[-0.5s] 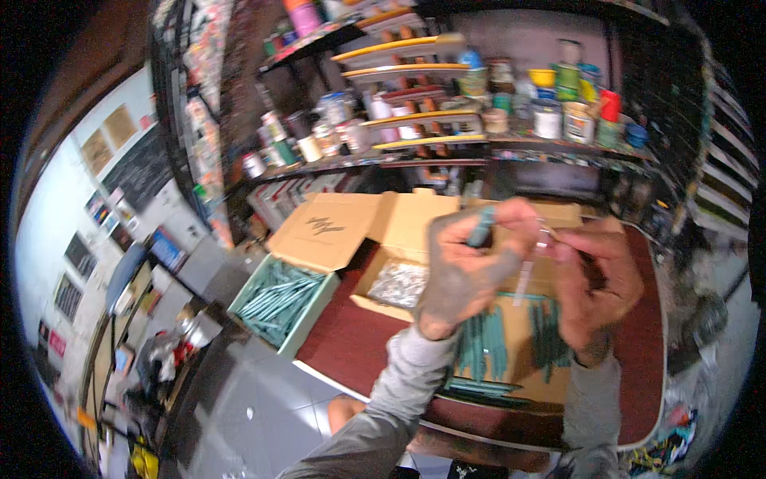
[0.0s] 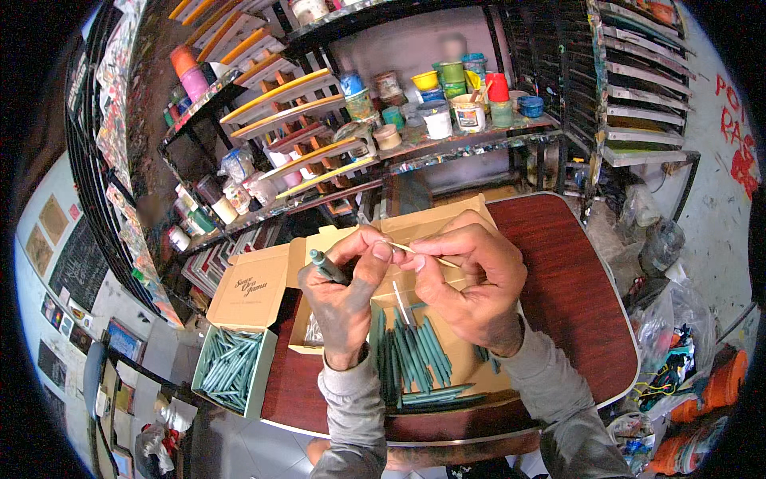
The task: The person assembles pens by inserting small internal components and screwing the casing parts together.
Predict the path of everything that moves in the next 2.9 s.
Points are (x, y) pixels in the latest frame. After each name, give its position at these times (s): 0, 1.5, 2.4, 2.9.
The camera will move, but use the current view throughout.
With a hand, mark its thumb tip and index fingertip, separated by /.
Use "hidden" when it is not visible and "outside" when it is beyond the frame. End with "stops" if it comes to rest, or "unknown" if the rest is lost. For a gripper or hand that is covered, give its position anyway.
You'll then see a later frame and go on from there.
teal pen barrel: (328, 266) (330, 266) (328, 278) (329, 284)
translucent white pen refill: (397, 291) (398, 292) (406, 294) (417, 288)
thin wooden stick: (425, 255) (426, 252) (427, 252) (444, 225)
left hand: (385, 241)/(387, 254) (389, 246)/(394, 256) (391, 254)/(382, 229) (399, 260)/(389, 234)
right hand: (423, 263)/(426, 246) (425, 257)/(427, 244) (422, 263)/(433, 248) (453, 237)/(439, 235)

